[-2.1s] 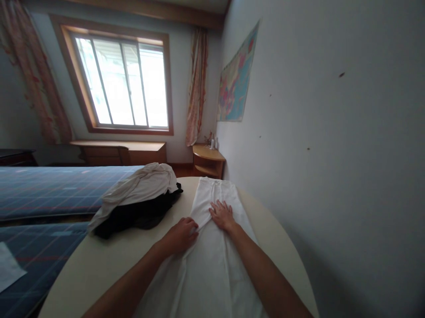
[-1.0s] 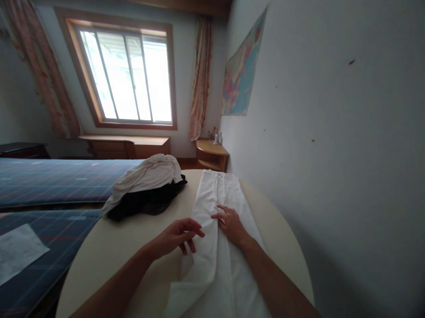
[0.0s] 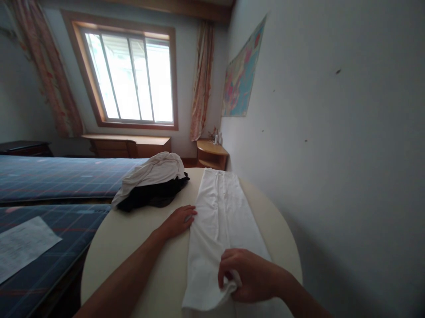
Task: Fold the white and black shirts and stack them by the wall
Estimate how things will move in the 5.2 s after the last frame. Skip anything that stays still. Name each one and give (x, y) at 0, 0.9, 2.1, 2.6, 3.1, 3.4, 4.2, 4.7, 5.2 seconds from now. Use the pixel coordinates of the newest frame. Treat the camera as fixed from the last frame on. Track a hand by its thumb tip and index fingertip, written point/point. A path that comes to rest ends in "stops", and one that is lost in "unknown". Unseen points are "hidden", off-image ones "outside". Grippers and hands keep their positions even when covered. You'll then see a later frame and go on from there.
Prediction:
white shirt: (222, 234) (225, 234) (222, 226) (221, 223) stops
left hand: (193, 219)/(197, 214) (193, 219)/(197, 212) (224, 274)/(239, 268) (226, 280)/(246, 269) (229, 278)/(245, 272) (229, 278)/(245, 273) (232, 283)/(240, 289) (231, 281)/(246, 279) (225, 262)/(235, 247)
right hand: (232, 299)/(218, 292) outside/(174, 315) (225, 210)/(219, 206) (231, 202)/(223, 198) (228, 191)/(224, 192) (227, 191)/(224, 193) (220, 194)/(220, 193) (221, 195)/(219, 195) (220, 202)/(217, 198)

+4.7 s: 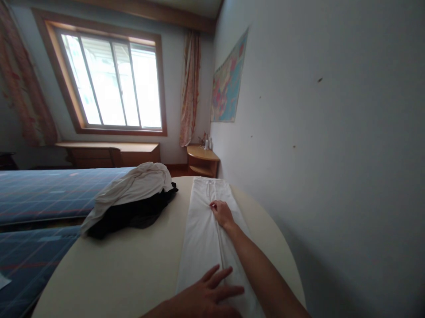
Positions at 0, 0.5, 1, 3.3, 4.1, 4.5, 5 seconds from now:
white shirt: (211, 237) (214, 238) (209, 230) (212, 227) (213, 227) (209, 225) (209, 240)
left hand: outside/(243, 317) (218, 297)/(230, 275) (211, 288)/(220, 257) (212, 284)/(224, 271) (208, 288)/(216, 254) (201, 262)/(205, 242) (202, 269)/(205, 242)
right hand: (212, 207)/(210, 206) (212, 215)/(208, 211) (203, 197)/(205, 191) (194, 193)/(195, 191) (197, 205)/(206, 198) (197, 196)/(202, 192) (207, 234)/(207, 222)

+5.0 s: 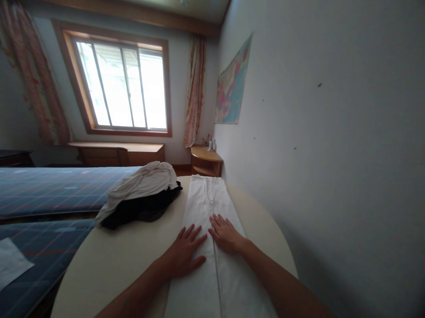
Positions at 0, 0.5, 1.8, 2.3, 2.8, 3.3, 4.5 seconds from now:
left hand: (204, 259)/(208, 236) (214, 291)/(218, 251) (197, 245)/(203, 237) (194, 263)/(201, 253) (194, 257)/(198, 246) (201, 306)/(203, 279) (193, 309)/(203, 316)
right hand: (210, 229)/(210, 218) (214, 236)/(212, 223) (208, 261)/(205, 240) (211, 260)/(207, 241) outside/(199, 273) (211, 289)/(206, 275) (235, 301)/(232, 301)

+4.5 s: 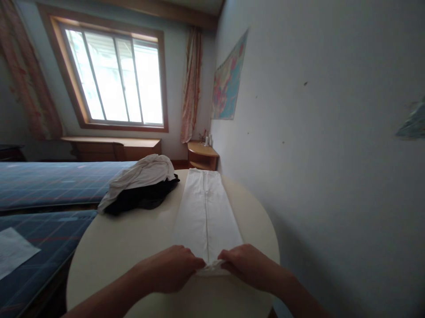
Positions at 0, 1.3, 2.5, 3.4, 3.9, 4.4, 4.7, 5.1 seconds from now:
white shirt: (207, 216) (206, 215) (206, 240) (207, 224) (204, 248) stops
left hand: (191, 272)/(199, 278) (200, 232)/(201, 218) (179, 250)/(183, 243) (199, 218)/(202, 207) (196, 251)/(199, 234) (186, 232)/(187, 227) (179, 233)/(180, 226) (180, 231)/(183, 227)
right hand: (225, 266)/(223, 267) (214, 241)/(211, 225) (229, 248)/(230, 249) (213, 221)/(212, 210) (213, 259)/(211, 236) (218, 230)/(218, 227) (221, 230)/(223, 227) (224, 231)/(225, 230)

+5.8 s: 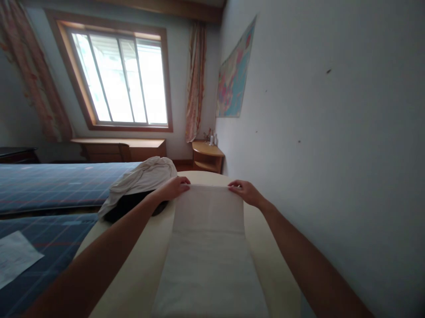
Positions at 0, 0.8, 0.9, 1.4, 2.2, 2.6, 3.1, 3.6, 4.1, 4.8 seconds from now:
left hand: (188, 187)/(189, 187) (190, 201)/(190, 192) (201, 205)/(202, 196) (200, 207)/(197, 199) (202, 206)/(197, 199) (200, 208)/(198, 200) (194, 206)/(193, 199) (186, 204)/(183, 196) (184, 205)/(183, 202) (187, 199)/(184, 198)
right hand: (229, 188)/(228, 187) (225, 200)/(221, 196) (216, 201)/(215, 197) (206, 209)/(212, 200) (208, 204)/(213, 200) (211, 204)/(217, 199) (215, 205)/(219, 199) (226, 204)/(228, 199) (227, 204)/(227, 201) (229, 201)/(230, 200)

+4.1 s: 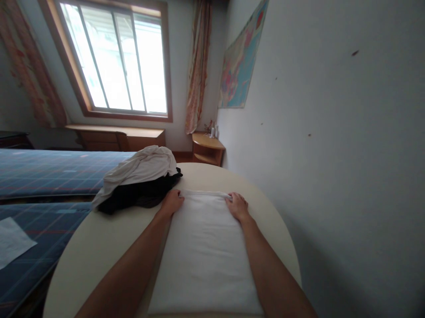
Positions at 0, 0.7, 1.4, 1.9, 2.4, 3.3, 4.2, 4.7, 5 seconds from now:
white shirt: (206, 246) (207, 246) (209, 220) (208, 227) (207, 236) (207, 234) (208, 229) (208, 233) (207, 233)
left hand: (182, 198)/(182, 195) (186, 192)/(182, 190) (186, 178)/(185, 181) (186, 192)/(182, 187) (175, 231)/(170, 225) (175, 206)/(176, 202) (179, 205)/(180, 203) (196, 217)/(199, 203) (198, 228)/(200, 209)
right hand: (227, 199)/(228, 196) (230, 196)/(231, 194) (235, 189)/(240, 189) (238, 197)/(243, 197) (247, 258)/(250, 249) (244, 217)/(238, 211) (240, 211)/(234, 208) (221, 219)/(218, 204) (217, 228)/(216, 212)

